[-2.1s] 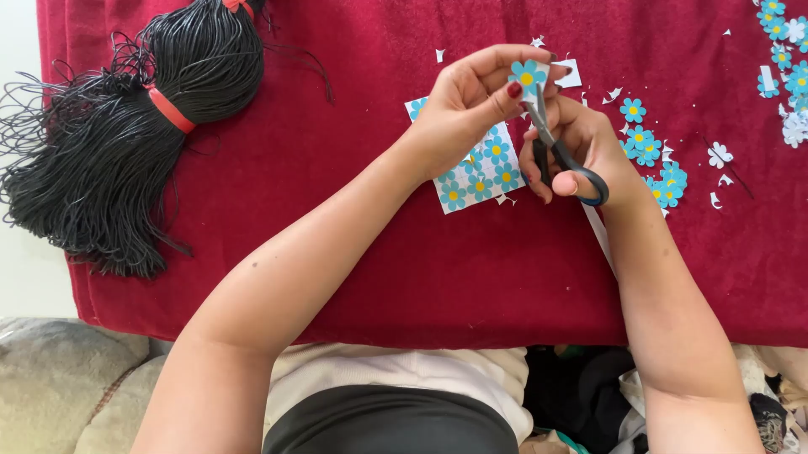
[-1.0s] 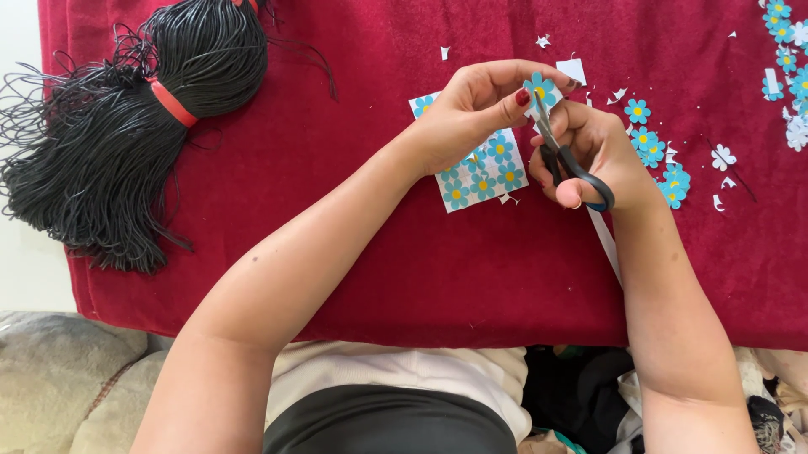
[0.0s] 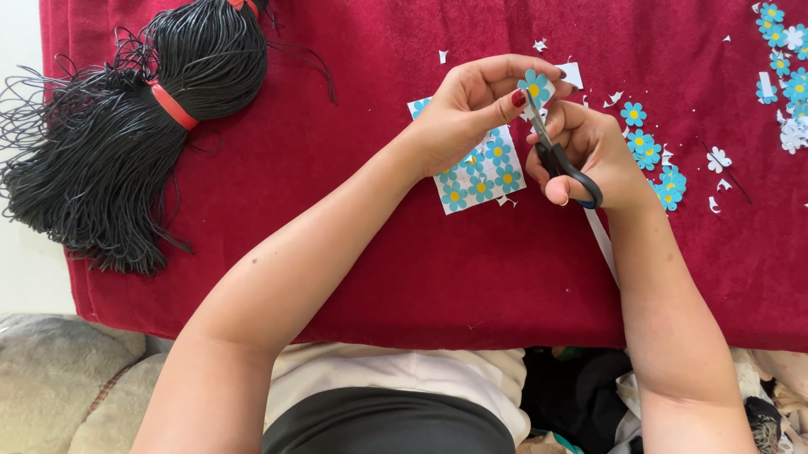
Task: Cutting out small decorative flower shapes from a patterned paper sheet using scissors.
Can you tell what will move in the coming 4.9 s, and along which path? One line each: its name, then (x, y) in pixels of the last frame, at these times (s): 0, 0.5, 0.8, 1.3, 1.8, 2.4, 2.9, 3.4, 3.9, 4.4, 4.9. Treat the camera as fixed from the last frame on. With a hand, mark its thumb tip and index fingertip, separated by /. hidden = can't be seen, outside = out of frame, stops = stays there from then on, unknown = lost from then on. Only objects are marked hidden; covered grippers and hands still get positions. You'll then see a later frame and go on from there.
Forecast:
black-handled scissors: (550, 149) (551, 145) (551, 143) (552, 141) (553, 140) (552, 140) (562, 137) (553, 140) stops
blue paper flower with white edges: (534, 90) (532, 86) (532, 83) (531, 81) (530, 79) (529, 80) (520, 63) (534, 80) (541, 94) (537, 96) (529, 85)
left hand: (529, 98)/(559, 73) (528, 96)/(552, 67) (529, 98)/(550, 61) (532, 98)/(550, 56) (529, 99)/(545, 56) (531, 99)/(546, 57) (520, 81)/(528, 36) (535, 104)/(546, 53) (540, 115)/(551, 71) (543, 119)/(546, 76) (537, 105)/(539, 64)
right hand: (557, 199)/(542, 149) (554, 196)/(541, 145) (553, 193)/(544, 144) (552, 189)/(550, 142) (549, 187)/(548, 141) (540, 188)/(548, 142) (565, 186)/(552, 139) (555, 184)/(529, 149) (554, 180)/(528, 140) (543, 183)/(535, 144) (549, 187)/(525, 142)

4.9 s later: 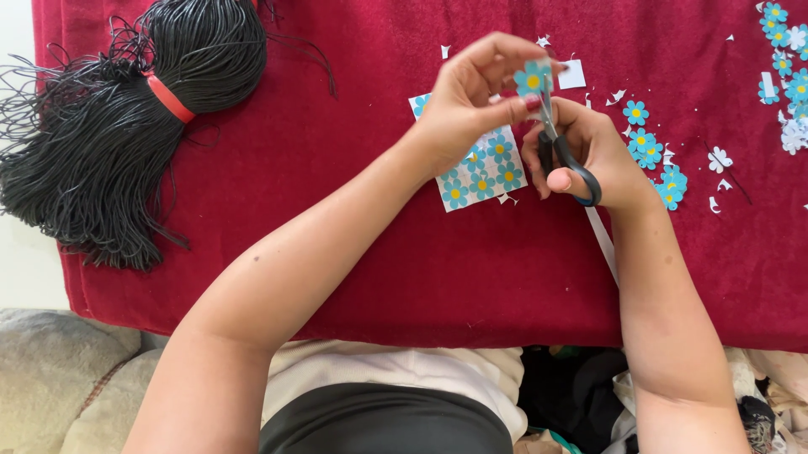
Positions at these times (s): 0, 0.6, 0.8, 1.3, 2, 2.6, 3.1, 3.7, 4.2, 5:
black-handled scissors: (553, 139) (607, 96) (613, 92) (557, 132) stops
blue paper flower with white edges: (533, 81) (549, 108) (553, 105) (540, 81) (545, 99) (545, 99) (546, 98) (543, 95) (543, 92) (537, 81)
left hand: (540, 101)/(543, 59) (553, 129)/(568, 90) (556, 114)/(572, 89) (536, 85)/(534, 67) (545, 101)/(530, 70) (544, 100)/(529, 69) (546, 102)/(529, 70) (540, 96)/(524, 63) (538, 95)/(521, 58) (528, 81)/(514, 51)
right hand: (551, 184)/(527, 139) (557, 121)/(580, 87) (564, 119)/(590, 83) (533, 172)/(536, 124) (538, 168)/(533, 114) (541, 167)/(537, 118) (537, 163)/(532, 111) (532, 165)/(546, 126) (531, 165)/(551, 129) (534, 171)/(548, 135)

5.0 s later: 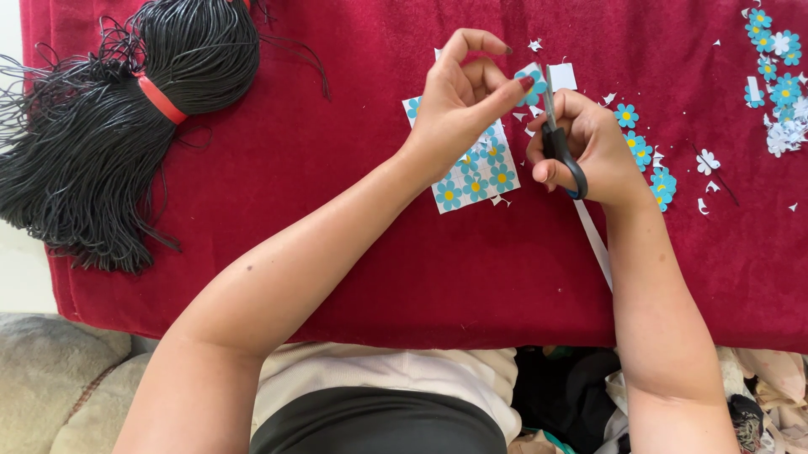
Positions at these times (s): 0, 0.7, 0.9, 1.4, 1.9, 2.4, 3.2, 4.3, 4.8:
left hand: (521, 84)/(507, 54) (527, 96)/(510, 53) (529, 96)/(510, 53) (530, 98)/(510, 54) (527, 88)/(505, 49) (527, 94)/(505, 51) (522, 89)/(499, 46) (526, 93)/(498, 41) (520, 97)/(508, 45)
right hand: (527, 173)/(541, 137) (544, 172)/(537, 135) (540, 170)/(538, 135) (529, 174)/(535, 134) (526, 180)/(535, 141) (528, 172)/(537, 136) (527, 179)/(536, 140) stops

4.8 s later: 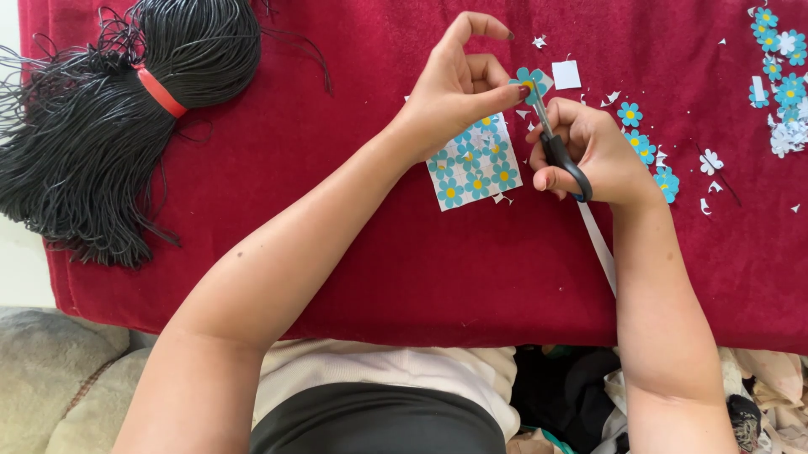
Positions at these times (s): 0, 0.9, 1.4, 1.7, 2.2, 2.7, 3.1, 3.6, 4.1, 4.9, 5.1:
black-handled scissors: (550, 139) (550, 137) (549, 138) (555, 133) (553, 133) (553, 134) (552, 138) (605, 97) (594, 99) (548, 150) (547, 150)
blue paper flower with white edges: (529, 86) (531, 92) (531, 92) (538, 84) (536, 85) (535, 86) (530, 74) (544, 106) (543, 104) (538, 97) (538, 99)
left hand: (523, 94)/(511, 41) (526, 101)/(508, 41) (525, 101)/(508, 39) (523, 98)/(512, 43) (523, 97)/(503, 38) (523, 96)/(502, 37) (515, 88)/(501, 32) (529, 109)/(546, 91) (546, 114)/(565, 85) (529, 105)/(563, 71) (531, 106)/(562, 75)
right hand: (529, 182)/(544, 148) (531, 179)/(536, 144) (529, 181)/(540, 146) (533, 172)/(548, 142) (531, 176)/(547, 144) (532, 178)/(544, 144) (543, 184)/(537, 148) (554, 117)/(578, 88) (548, 118)/(568, 91) (553, 197)/(524, 178) (553, 196)/(531, 178)

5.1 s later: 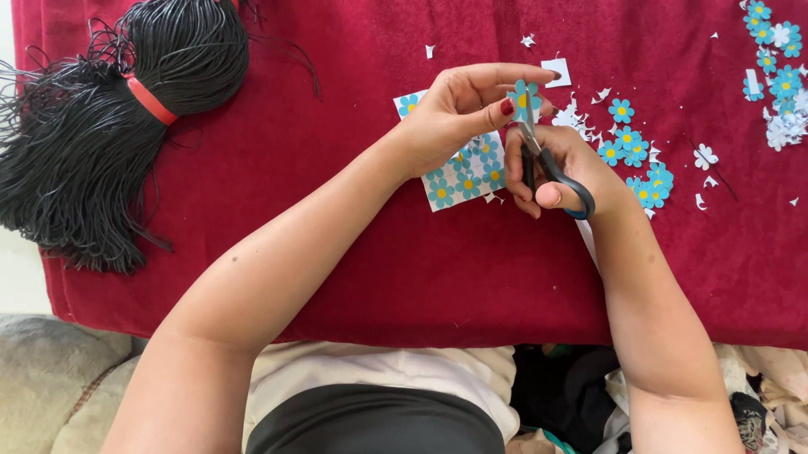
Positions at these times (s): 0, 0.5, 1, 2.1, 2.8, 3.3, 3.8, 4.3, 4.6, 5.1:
black-handled scissors: (535, 151) (535, 157) (532, 157) (533, 150) (533, 148) (533, 148) (583, 110) (596, 105) (598, 101) (621, 85)
left hand: (516, 108)/(548, 77) (518, 110)/(552, 91) (519, 110)/(552, 93) (521, 106)/(543, 73) (521, 106)/(542, 70) (520, 105)/(540, 69) (522, 101)/(533, 59) (527, 108)/(546, 81) (521, 102)/(542, 82) (521, 87)/(535, 57)
right hand: (541, 197)/(521, 180) (533, 203)/(529, 180) (529, 203)/(529, 181) (518, 192)/(529, 172) (516, 190)/(532, 170) (514, 189)/(531, 171) (526, 132)/(563, 121) (529, 119)/(579, 111) (537, 124)/(579, 110) (558, 86)/(605, 84)

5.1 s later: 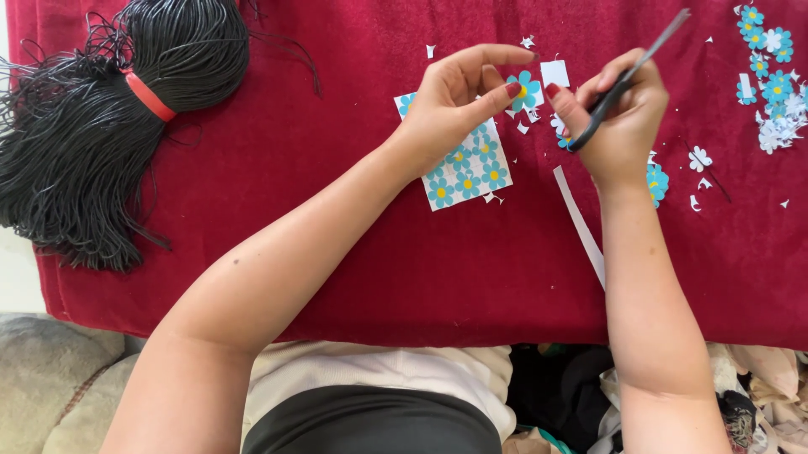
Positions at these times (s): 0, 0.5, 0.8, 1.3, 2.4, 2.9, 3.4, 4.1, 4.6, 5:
black-handled scissors: (619, 87) (543, 139) stops
left hand: (520, 87)/(534, 58) (514, 96)/(530, 62) (522, 106)/(523, 68) (524, 108)/(515, 56) (523, 110)/(518, 66) (523, 111)/(517, 63) (518, 105)/(513, 59) (514, 102)/(508, 53) (515, 96)/(502, 49) (522, 98)/(509, 56)
right hand: (556, 87)/(602, 86) (513, 174)/(524, 148) (520, 170)/(528, 148) (530, 169)/(533, 147) (523, 170)/(534, 147) (518, 168)/(538, 151) (517, 171)/(540, 153) (515, 174)/(541, 155) (512, 177)/(540, 159) (516, 171)/(544, 155)

